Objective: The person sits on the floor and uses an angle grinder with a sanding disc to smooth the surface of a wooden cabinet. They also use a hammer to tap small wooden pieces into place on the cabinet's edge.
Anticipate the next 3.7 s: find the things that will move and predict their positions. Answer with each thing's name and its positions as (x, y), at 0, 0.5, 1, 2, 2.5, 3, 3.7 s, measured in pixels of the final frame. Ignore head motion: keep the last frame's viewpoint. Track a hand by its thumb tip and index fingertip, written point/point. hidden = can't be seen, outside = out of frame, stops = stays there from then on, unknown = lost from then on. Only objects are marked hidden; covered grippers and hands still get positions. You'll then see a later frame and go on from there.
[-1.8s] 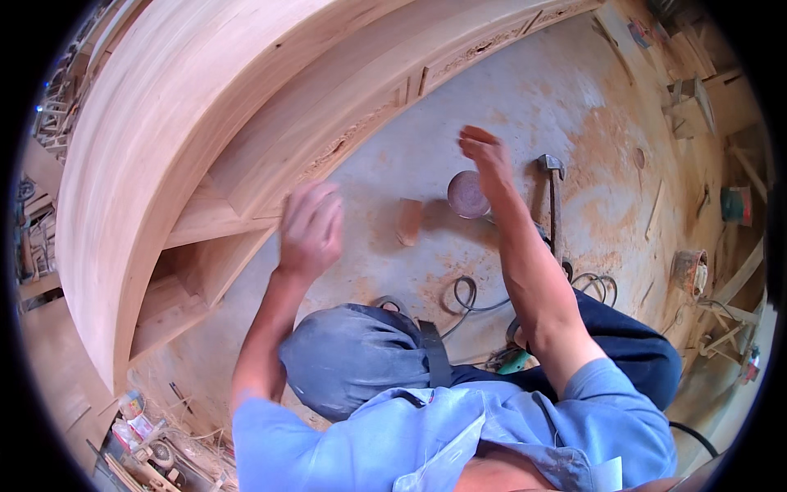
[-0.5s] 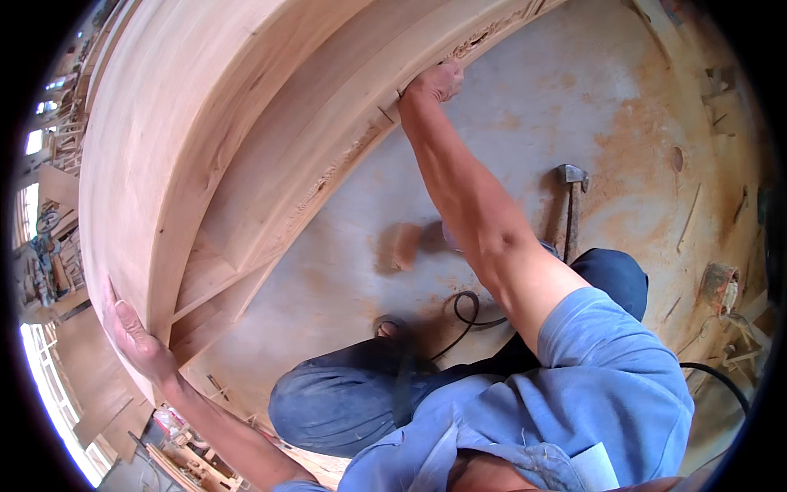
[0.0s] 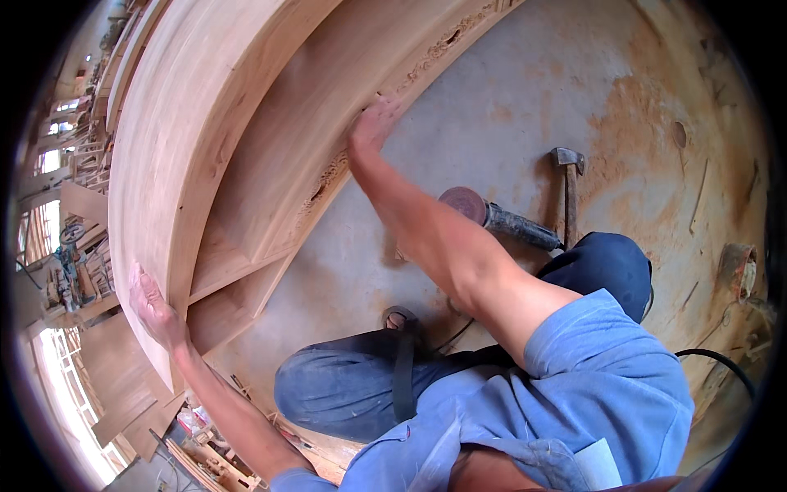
wooden-handled hammer: (571, 191) (571, 191) (564, 206) (459, 211) (431, 186) (465, 189) (576, 134)
small wooden block: (401, 250) (401, 250) (409, 222) (426, 112) (429, 117) (432, 115) (390, 238)
left hand: (139, 278)/(136, 262) (303, 237)/(254, 239) (414, 219)/(400, 206) (435, 114)/(443, 106) (426, 113)/(436, 104) (425, 115)/(436, 106) (273, 190)/(255, 161)
right hand: (377, 94)/(394, 92) (501, 108)/(511, 96) (558, 176)/(561, 179) (456, 182)/(459, 187) (435, 160)/(438, 166) (462, 160)/(465, 164) (524, 51)/(520, 47)

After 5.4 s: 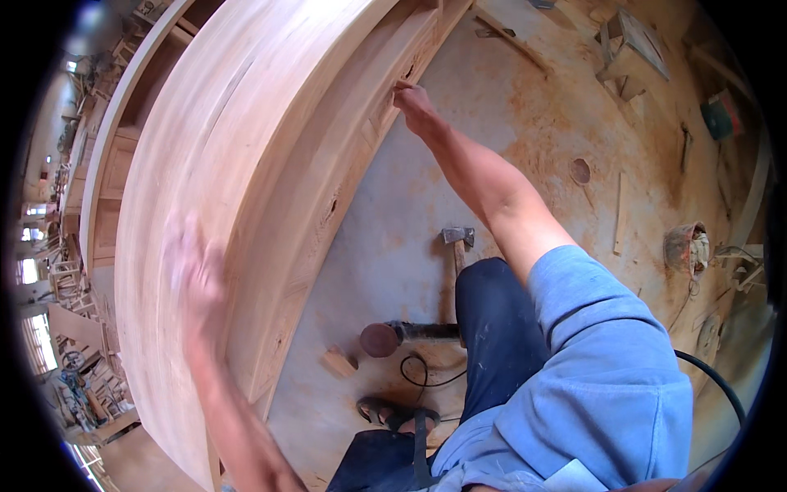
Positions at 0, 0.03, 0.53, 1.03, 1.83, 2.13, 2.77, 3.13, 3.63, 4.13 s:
carved wooden drawer: (333, 207) (333, 207) (333, 207) (333, 207) (333, 207) (333, 207) (337, 202) (342, 224) (333, 212) (333, 212)
carved wooden drawer: (408, 73) (396, 73) (411, 73) (398, 76) (438, 80) (412, 76) stops
left hand: (210, 245)/(183, 216) (218, 216)/(187, 185) (291, 138)/(257, 73) (281, 147)/(242, 83) (293, 139)/(261, 71) (299, 137)/(264, 66) (310, 120)/(259, 62) (234, 265)/(181, 220) (240, 253)/(184, 221) (234, 255)/(176, 237)
right hand: (389, 102)/(379, 87) (381, 100)/(372, 87) (406, 81)/(404, 81) (396, 79)/(404, 79) (444, 75)/(446, 74) (408, 82)/(413, 80) (338, 199)/(340, 193) (347, 225)/(352, 220) (343, 224)/(342, 223) (282, 354)/(276, 346)

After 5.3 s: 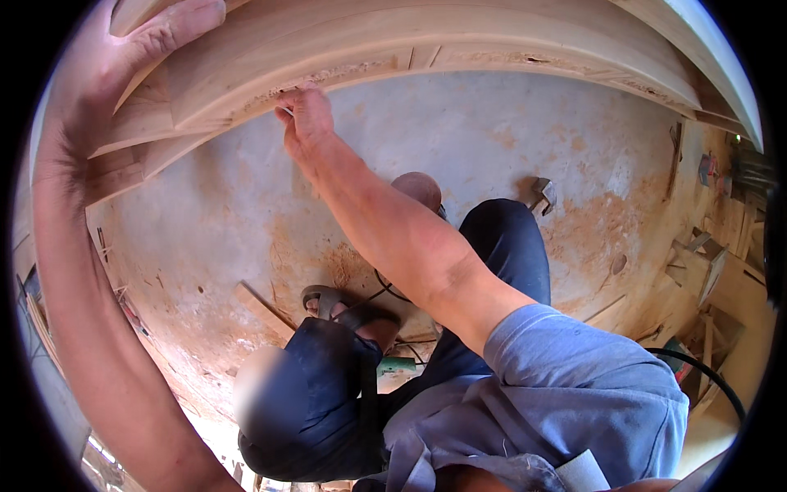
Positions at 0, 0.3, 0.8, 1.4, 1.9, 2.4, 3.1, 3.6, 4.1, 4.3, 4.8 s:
carved wooden drawer: (293, 92) (309, 67) (309, 67) (338, 55) (332, 64) (342, 64) (328, 68) (317, 62) (293, 73) (286, 78) (295, 78)
left hand: (209, 21)/outside (264, 0)/outside outside (309, 59)/(309, 61) (289, 64)/(307, 63) (298, 67)/(323, 72) (289, 69)/(312, 66) (261, 79)/(272, 76) (256, 72)/(268, 68) (264, 70)/(270, 69) (268, 78)/(275, 74)
right hand: (277, 98)/(289, 83) (316, 123)/(320, 108) (546, 38)/outside unknown

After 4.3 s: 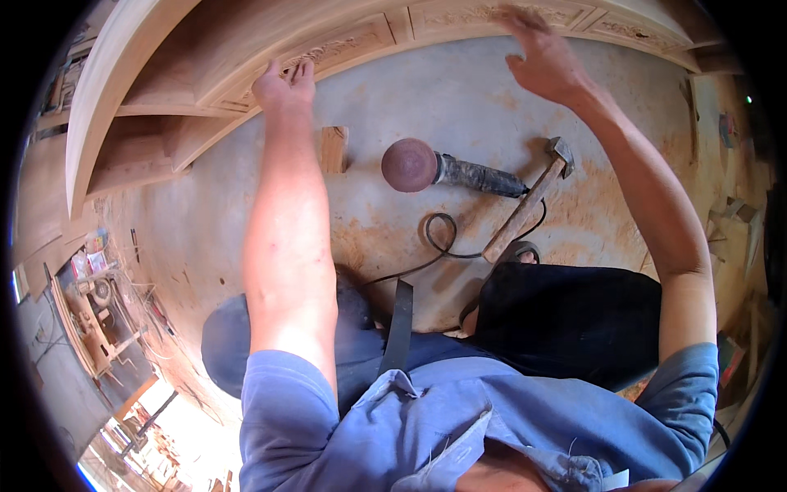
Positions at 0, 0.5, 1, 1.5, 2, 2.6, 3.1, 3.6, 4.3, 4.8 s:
small wooden block: (333, 149) (333, 149) (333, 149) (335, 151) (303, 174) (248, 256) (250, 258) (242, 284) stops
angle grinder with sanding disc: (453, 172) (453, 172) (447, 168) (448, 173) (448, 173) (448, 173) (448, 173) (507, 161) (258, 216) (225, 245)
carved wooden drawer: (289, 69) (295, 67) (282, 76) (282, 76) (287, 76) (280, 79) (277, 85) (287, 111) stops
left hand: (269, 62)/(277, 66) (273, 69)/(282, 71) (274, 90)/(269, 85) (342, 172)/(328, 151) (315, 195)/(307, 168) (265, 267)/(250, 259) (266, 271)/(252, 264) (273, 268)/(255, 261) (270, 222)/(292, 207) (212, 244)/(238, 221)
right hand: (519, 51)/(497, 13) (498, 135)/(479, 118) (472, 192)/(460, 165) (435, 117)/(431, 102) (328, 46)/(340, 51) (321, 47)/(333, 42) (325, 55)/(331, 46) (513, 158)/(512, 153) (294, 255)/(297, 215) (246, 284)/(250, 260)

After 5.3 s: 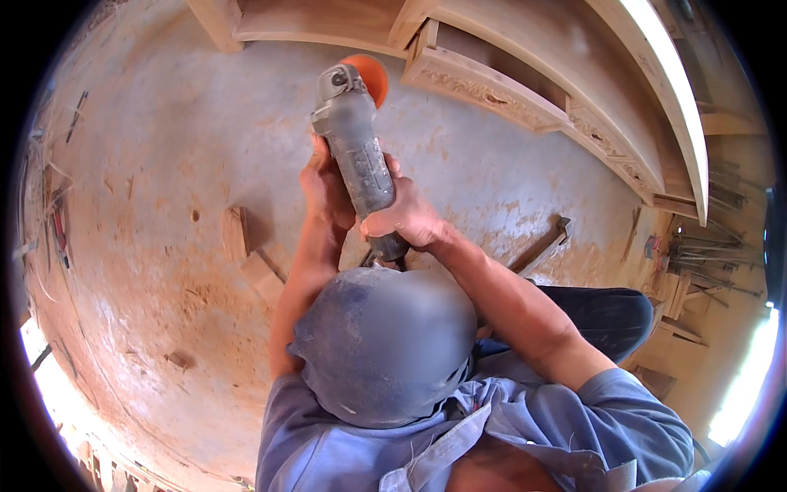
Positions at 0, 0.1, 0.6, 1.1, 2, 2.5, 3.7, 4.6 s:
angle grinder with sanding disc: (359, 157) (364, 161) (354, 130) (357, 126) (359, 117) (362, 119) (360, 108) (370, 109)
left hand: (303, 135)/(373, 137) (318, 134)/(377, 141) (361, 146)/(370, 146) (368, 137)/(363, 143) (369, 135)/(360, 143) (374, 139)/(361, 144) (370, 135)/(354, 139) (383, 131)/(366, 135)
right hand: (367, 221)/(361, 189) (364, 214)/(370, 178) (333, 186)/(333, 173) (327, 171)/(329, 158) (326, 169)/(331, 156) (330, 169)/(333, 159) (325, 168)/(328, 155) (337, 171)/(339, 158)

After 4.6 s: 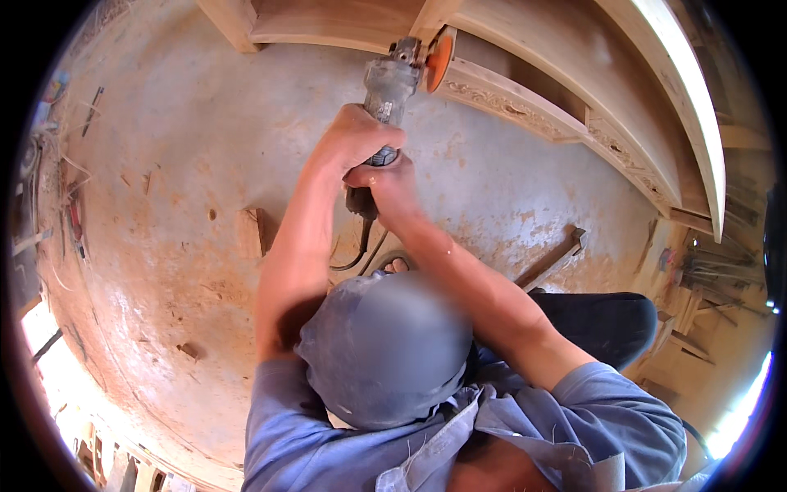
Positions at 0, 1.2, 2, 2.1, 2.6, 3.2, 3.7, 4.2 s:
angle grinder with sanding disc: (384, 117) (453, 146) (389, 186) (366, 169) (308, 138) stops
carved wooden drawer: (514, 109) (514, 109) (514, 109) (514, 109) (518, 74) (509, 74) stops
left hand: (396, 138)/(380, 142) (447, 144)/(469, 150) (402, 202)/(418, 191) (381, 169)/(385, 171) (331, 145)/(311, 157) (323, 154)/(296, 154) stops
right hand: (350, 178)/(352, 165) (455, 227)/(443, 199) (444, 221)/(415, 215) (498, 148)/(481, 145) (546, 75)/(524, 65) (534, 80)/(519, 80) (517, 86)/(519, 74) (520, 77)/(517, 68)

